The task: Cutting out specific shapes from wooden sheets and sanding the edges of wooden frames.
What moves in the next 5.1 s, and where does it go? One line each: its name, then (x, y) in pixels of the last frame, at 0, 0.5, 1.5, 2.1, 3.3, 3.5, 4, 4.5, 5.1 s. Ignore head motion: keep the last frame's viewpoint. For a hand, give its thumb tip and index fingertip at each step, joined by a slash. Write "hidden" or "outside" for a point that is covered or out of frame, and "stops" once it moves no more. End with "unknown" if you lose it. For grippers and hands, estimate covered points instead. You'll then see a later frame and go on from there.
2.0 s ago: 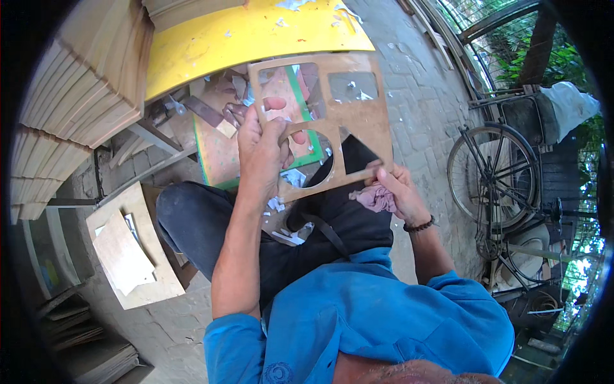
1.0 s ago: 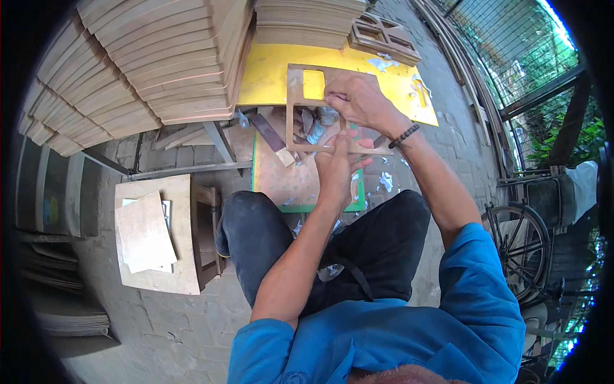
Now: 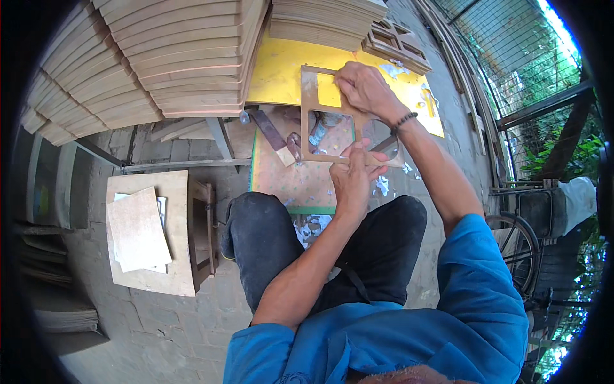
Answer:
wooden frame with shape cutouts: (351, 112) (353, 113) (344, 115) (350, 114) (344, 112) (347, 107) (346, 106) stops
crumpled pink cloth: hidden hidden hidden hidden (357, 82) (399, 97) hidden hidden hidden
left hand: (358, 143)/(368, 141) (359, 143)/(369, 140) (357, 145)/(367, 144) (360, 144)/(372, 142) (355, 134)/(366, 137) (330, 133)/(359, 131) (313, 134)/(354, 130) (280, 136)/(302, 134) (285, 142)/(305, 144)
right hand: (338, 83)/(339, 81) (343, 82)/(344, 81) (339, 90)/(343, 90) (321, 77)/(324, 73) (345, 85)/(348, 87) (388, 91)/(385, 97) (352, 150)/(351, 145) (336, 152)/(335, 145) (335, 166)/(326, 155)

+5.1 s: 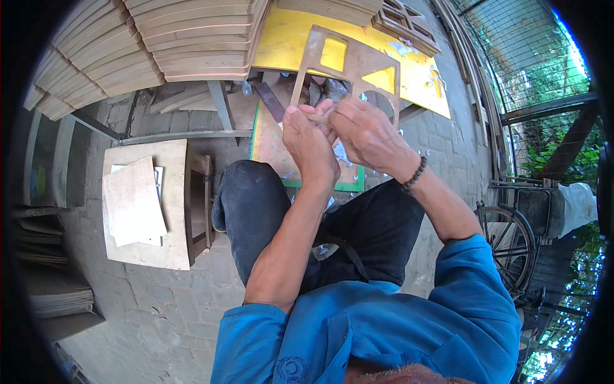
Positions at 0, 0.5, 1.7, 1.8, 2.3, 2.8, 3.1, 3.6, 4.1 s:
wooden frame with shape cutouts: (351, 80) (351, 81) (339, 77) stops
left hand: (291, 109)/(311, 111) (287, 105)/(308, 107) (335, 96)/(353, 119) (332, 96)/(352, 118) (329, 95)/(348, 118) (330, 96)/(349, 120) (331, 98)/(349, 119) (333, 99)/(355, 120) (335, 99)/(345, 121)
right hand: (341, 135)/(333, 123) (363, 140)/(356, 129) (376, 93)/(379, 88) (375, 88)/(378, 85) (376, 98)/(378, 96) (376, 100)/(378, 97) (371, 98)/(377, 97) (365, 92)/(373, 91) (383, 98)/(388, 94)

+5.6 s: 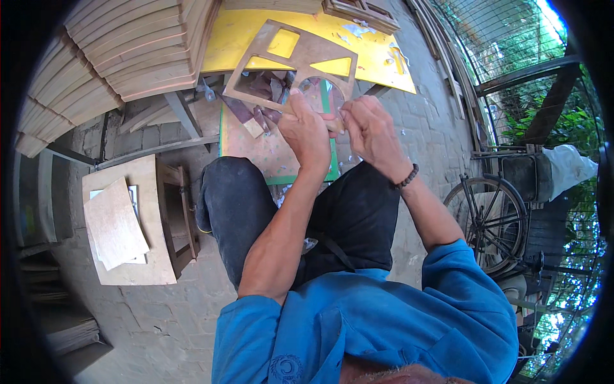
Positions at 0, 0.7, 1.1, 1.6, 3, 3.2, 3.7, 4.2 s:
wooden frame with shape cutouts: (297, 71) (296, 70) (289, 70) (288, 72) (290, 71) (284, 68) (286, 70) (287, 74)
crumpled pink cloth: hidden hidden (356, 157) hidden (382, 47) (301, 54) (317, 58) (374, 43)
left hand: (289, 89)/(321, 114) (291, 89)/(322, 110) (289, 87)/(311, 100) (287, 89)/(307, 107) (273, 92)/(291, 103) (269, 92)/(286, 102) (267, 95)/(284, 104) (259, 98)/(277, 107)
right hand: (345, 124)/(342, 117) (345, 132)/(341, 125) (354, 159)/(352, 153) (338, 136)/(337, 126) (366, 50)/(375, 41) (306, 57)/(303, 44) (317, 60)/(316, 52) (362, 42)/(366, 41)

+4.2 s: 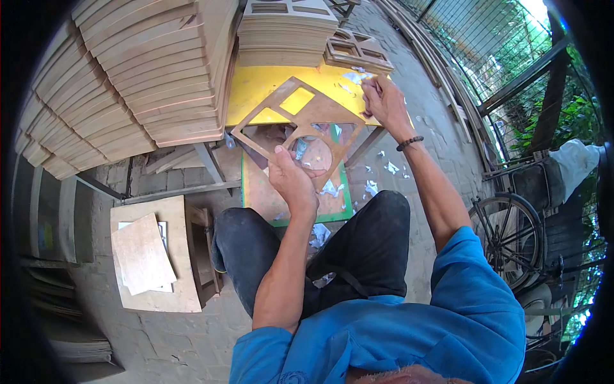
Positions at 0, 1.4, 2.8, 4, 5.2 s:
wooden frame with shape cutouts: (300, 125) (336, 120) (351, 137) (376, 138) (386, 33)
crumpled pink cloth: (372, 88) (359, 99) stops
left hand: (279, 147)/(294, 154) (268, 137)/(297, 153) (292, 140)/(314, 160) (302, 151)/(317, 154) (337, 194)/(338, 180)
right hand: (363, 88)/(367, 86) (415, 118)/(389, 109) (414, 177)/(397, 173) (415, 204)/(390, 188) (366, 49)/(369, 50)

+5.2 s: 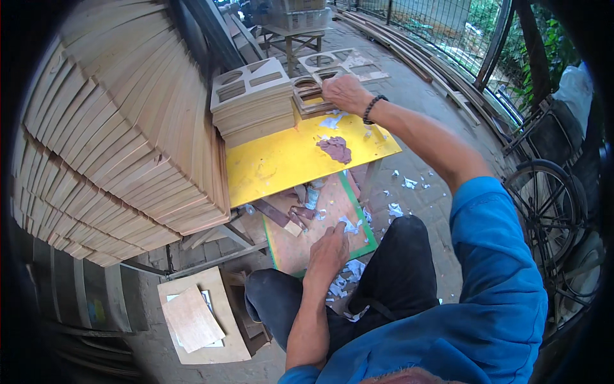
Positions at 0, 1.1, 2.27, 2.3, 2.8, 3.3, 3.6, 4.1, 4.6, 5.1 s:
wooden frame with shape cutouts: (342, 67) (322, 87) (317, 85) (315, 87) (325, 87) stops
crumpled pink cloth: (335, 149) (335, 149) (335, 149) (335, 149) (335, 149) (335, 149) (337, 152) (271, 174) (263, 171) (252, 175)
left hand: (345, 238)/(342, 224) (347, 249)/(339, 242) (347, 250)/(339, 245) (347, 250)/(338, 245) (350, 250)/(341, 243) (361, 194)/(338, 172) (347, 165)/(326, 140) (280, 180)/(273, 180) (270, 180)/(263, 179) (263, 183)/(256, 181)
right hand: (330, 92)/(334, 92) (326, 112)/(326, 95) (340, 105)/(325, 98) (341, 105)/(324, 98) (330, 127)/(331, 118) (336, 134)/(333, 131) (361, 127)/(356, 126) (392, 134)/(392, 133) (366, 130)/(363, 122) (414, 165)/(417, 164)

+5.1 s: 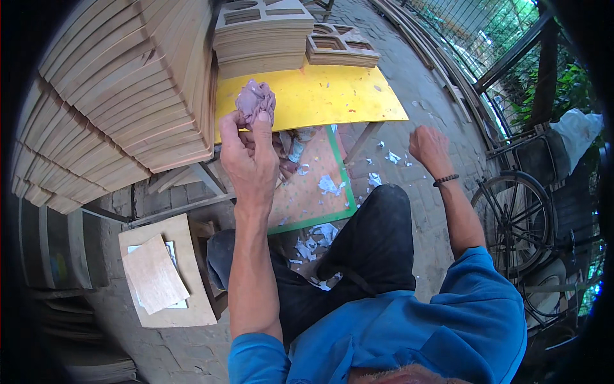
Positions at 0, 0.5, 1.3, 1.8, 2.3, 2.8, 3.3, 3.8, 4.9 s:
crumpled pink cloth: (255, 103) (261, 104) (275, 110) (277, 112) (306, 112) (353, 192) (341, 222) (339, 224) (336, 228)
thin plain plywood sheet: (154, 274) (154, 274) (154, 274) (154, 274) (154, 274) (154, 274) (152, 277) (108, 292) (155, 285)
left hand: (264, 115)/(254, 114) (272, 115)/(261, 112) (285, 120)/(275, 120) (292, 123)/(282, 121) (314, 132)/(305, 123) (287, 232)/(283, 222) (190, 285)/(164, 282) (132, 319)/(126, 315) (184, 294)/(168, 282)
right hand: (415, 138)/(417, 138) (332, 106)/(331, 91) (354, 121)/(366, 99) (373, 112)/(381, 94) (403, 177)/(409, 176) (356, 188)/(346, 185) (340, 210)/(336, 218) (336, 217)/(333, 221) (329, 234)/(328, 229)

